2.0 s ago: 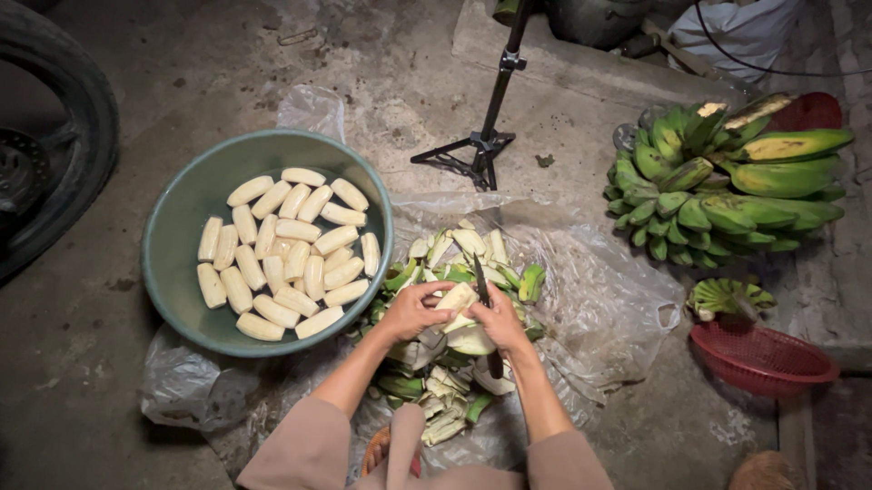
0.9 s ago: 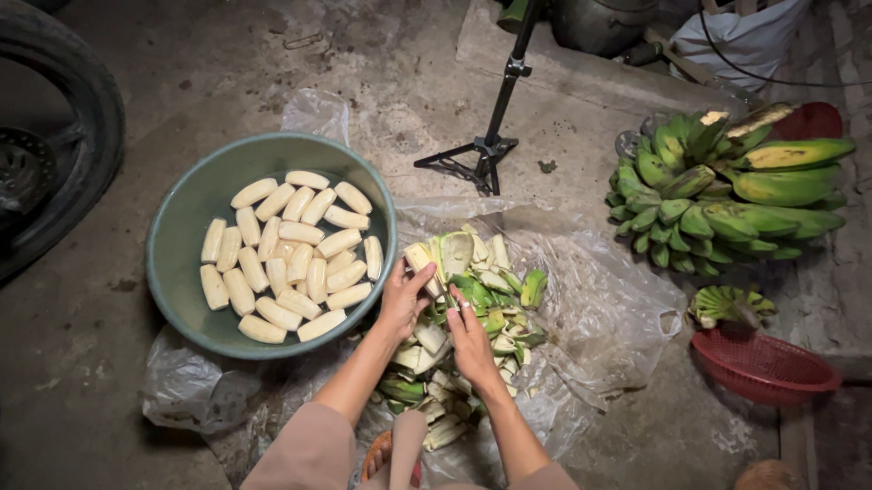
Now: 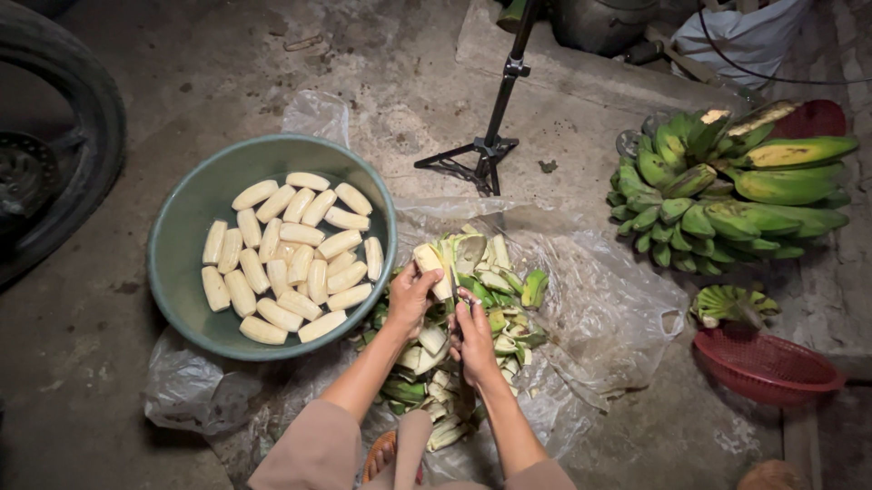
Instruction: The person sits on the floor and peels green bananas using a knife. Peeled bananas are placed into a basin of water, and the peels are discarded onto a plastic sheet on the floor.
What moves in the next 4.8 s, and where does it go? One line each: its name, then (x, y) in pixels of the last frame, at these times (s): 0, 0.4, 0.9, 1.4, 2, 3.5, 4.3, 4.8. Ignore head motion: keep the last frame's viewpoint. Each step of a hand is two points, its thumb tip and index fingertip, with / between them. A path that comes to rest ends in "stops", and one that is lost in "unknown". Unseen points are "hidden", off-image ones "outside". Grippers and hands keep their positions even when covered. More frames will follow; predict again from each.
dark-bladed knife: (456, 310) (472, 305) (478, 302) (481, 300) (488, 301) (507, 299) (482, 296) (437, 318)
short banana: (432, 269) (435, 280) (447, 292) (450, 294) (446, 298) (436, 301) (409, 277) (418, 282)
left hand: (438, 272)/(438, 259) (439, 281)/(440, 269) (449, 294)/(452, 282) (450, 297)/(455, 289) (444, 295)/(452, 283) (430, 290)/(448, 274) (396, 260)/(415, 268) (401, 262)/(421, 268)
right hand: (461, 307)/(458, 293) (448, 314)/(458, 294) (458, 311)/(460, 294) (460, 308)/(459, 297) (471, 306)/(469, 303) (482, 303)/(486, 280) (478, 295)/(481, 274) (429, 324)/(438, 290)

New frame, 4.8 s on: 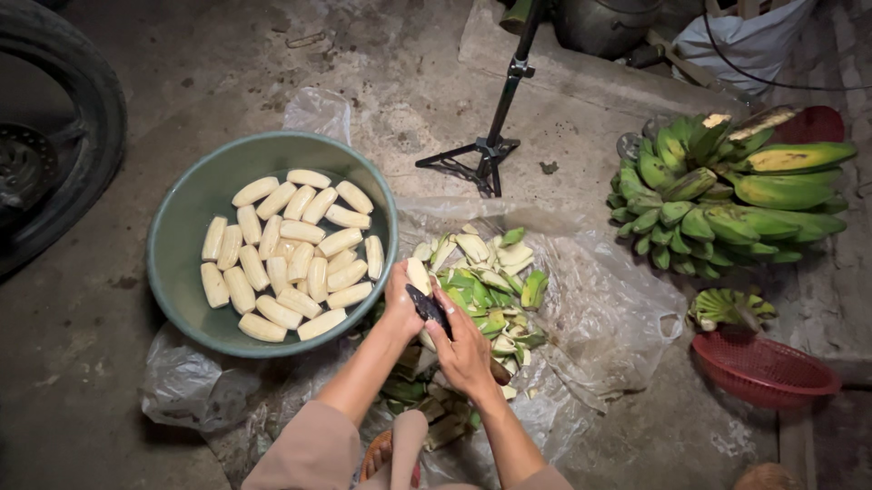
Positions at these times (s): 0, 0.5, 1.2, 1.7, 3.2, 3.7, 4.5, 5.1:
dark-bladed knife: (439, 317) (455, 318) (478, 294) (460, 317) (447, 324) (483, 311) (486, 310) (487, 322)
short banana: (420, 280) (426, 276) (441, 291) (435, 280) (421, 283) (425, 292) (333, 236) (333, 236)
left hand: (402, 260)/(422, 267) (415, 260)/(433, 267) (434, 265)/(448, 273) (424, 262)/(443, 267) (415, 258)/(424, 265) (421, 265)/(440, 276) (396, 252)/(352, 240) (456, 295)/(470, 260)
right hand: (430, 322)/(440, 289) (443, 319)/(452, 284) (464, 300)/(473, 274) (451, 321)/(460, 286) (442, 329)/(452, 293) (468, 307)/(483, 277) (470, 316)/(486, 304) (475, 325)/(483, 308)

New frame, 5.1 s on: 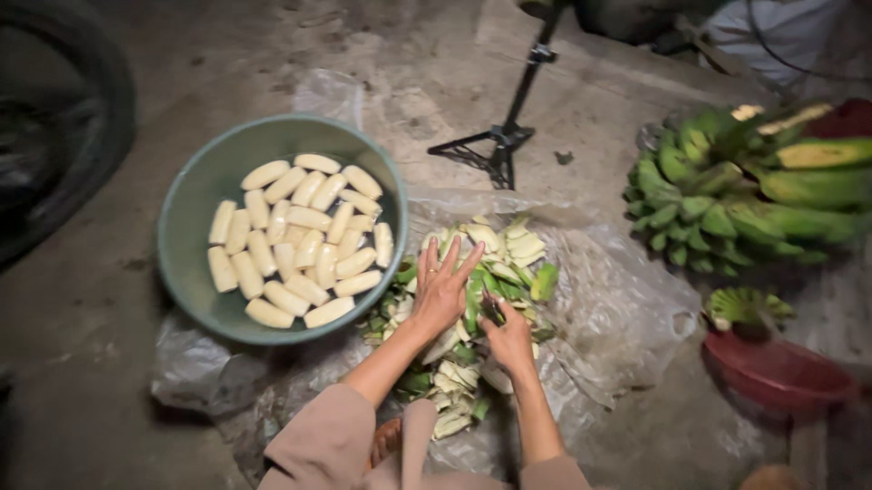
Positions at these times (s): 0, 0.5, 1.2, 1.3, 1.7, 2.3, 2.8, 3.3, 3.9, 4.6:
dark-bladed knife: (493, 312) (556, 291) (529, 300) (514, 301) (506, 318) (478, 337) (459, 325) (441, 306) (449, 299) (448, 294)
short green banana: (544, 282) (546, 276) (507, 269) (493, 270) (449, 265) (423, 264) (420, 270) (428, 270) stops
left hand: (462, 284)/(478, 249) (496, 309)/(498, 287) (495, 294)/(479, 265) (491, 289)/(476, 262) (451, 279)/(433, 254) (414, 251)/(425, 247) (408, 243)/(422, 251) (410, 245)/(431, 257) (418, 248)/(433, 259) (414, 254)/(424, 246)
right hand: (481, 314)/(489, 298) (543, 286)/(570, 288) (512, 292)/(510, 291) (496, 296)/(496, 284) (501, 300)/(494, 282) (490, 300)/(481, 298) (465, 300)/(450, 296) (440, 314)/(450, 281) (446, 305)/(451, 285) (448, 303)/(456, 279)

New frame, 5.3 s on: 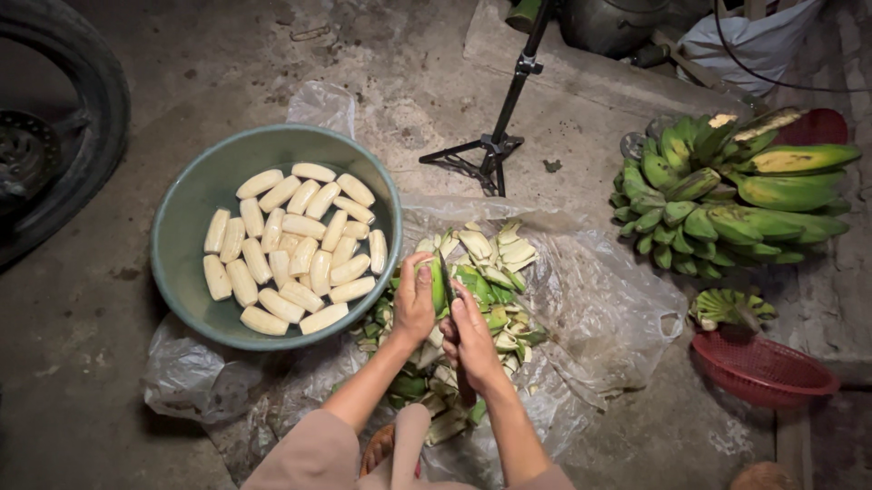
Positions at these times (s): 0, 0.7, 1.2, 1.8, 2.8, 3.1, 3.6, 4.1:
dark-bladed knife: (451, 299) (457, 309) (471, 308) (452, 317) (454, 309) (450, 312) (450, 306) (456, 298)
left hand: (426, 268)/(430, 256) (430, 272)/(434, 256) (418, 264)/(441, 258) (400, 251)/(432, 255) (413, 252)/(438, 259) (412, 252)/(434, 257) (418, 257)/(435, 261) (425, 258)/(428, 253)
right hand: (458, 302)/(450, 281) (465, 300)/(453, 281) (480, 285)/(459, 275) (445, 320)/(492, 277) (456, 316)/(460, 285) (445, 320)/(459, 283) (448, 311)/(459, 284) (453, 299)/(456, 280)

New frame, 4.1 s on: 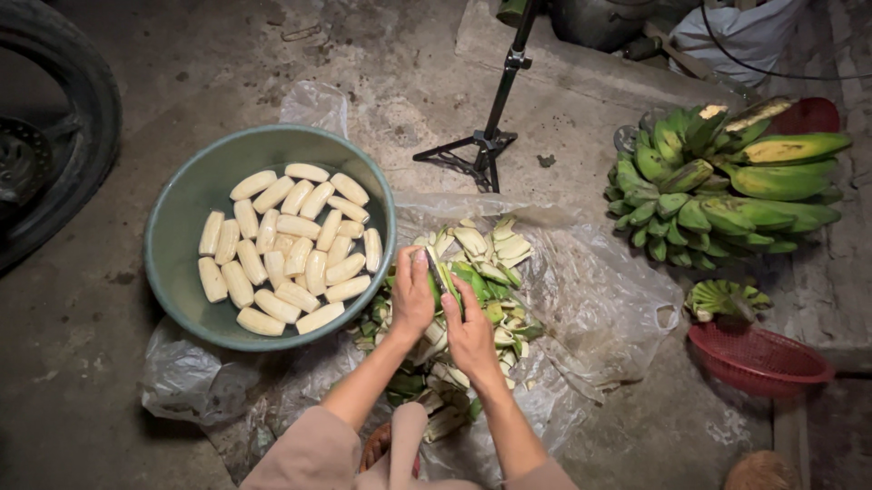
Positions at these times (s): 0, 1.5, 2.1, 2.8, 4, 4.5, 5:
dark-bladed knife: (451, 295) (476, 286) (487, 299) (479, 297) (495, 293) (499, 295) (481, 293)
short green banana: (435, 275) (448, 283) (440, 284) (448, 297) (446, 296) (449, 290) (454, 295)
left hand: (419, 257)/(423, 251) (459, 287)/(448, 268) (427, 257)/(450, 269) (443, 266)/(460, 270) (449, 275)/(461, 288) (458, 287)/(454, 275) (465, 327)/(457, 274)
right hand: (448, 297)/(451, 277) (455, 298)/(459, 286) (477, 285)/(472, 277) (452, 307)/(460, 304) (471, 301)/(478, 307) (466, 295)/(481, 268) (465, 308)/(468, 287)

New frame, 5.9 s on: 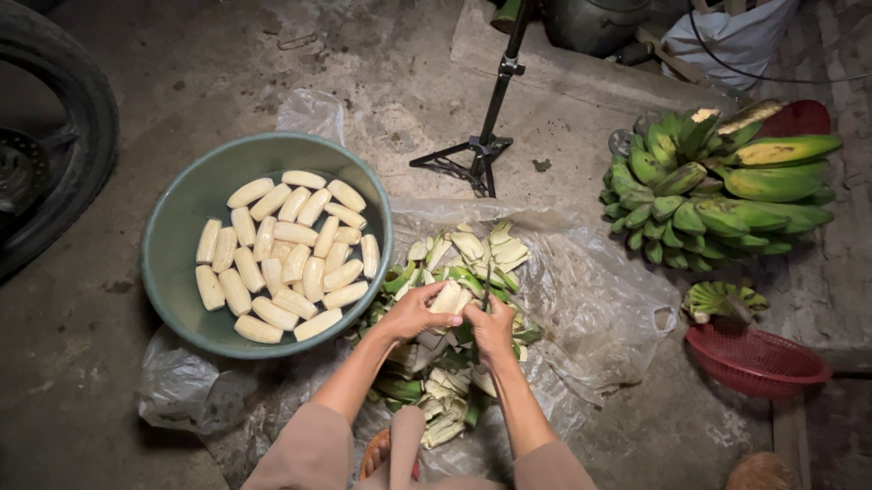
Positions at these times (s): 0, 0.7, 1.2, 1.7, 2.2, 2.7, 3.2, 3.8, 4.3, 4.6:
dark-bladed knife: (486, 297) (464, 297) (468, 298) (481, 295) (454, 313) (445, 305) (453, 307) (479, 297) (467, 290) (458, 297)
short green banana: (448, 298) (429, 282) (442, 288) (434, 291) (419, 277) (423, 279) (423, 282) (431, 289) (442, 292) (438, 287)
left hand: (458, 321)/(461, 288) (434, 269)/(431, 266) (453, 284)/(444, 273) (415, 264)/(435, 266) (393, 258)/(397, 255) (402, 267)/(414, 264) (399, 262)/(413, 257) (417, 260)/(433, 265) (434, 270)/(438, 274) (439, 273)/(439, 274)
right hand: (468, 307)/(467, 298) (444, 302)/(448, 295) (449, 312)/(452, 314) (463, 297)/(460, 300) (440, 319)/(459, 290) (444, 315)/(458, 291) (449, 307)/(450, 290) (443, 305)/(459, 279) (441, 311)/(450, 280) (443, 306)/(451, 285)

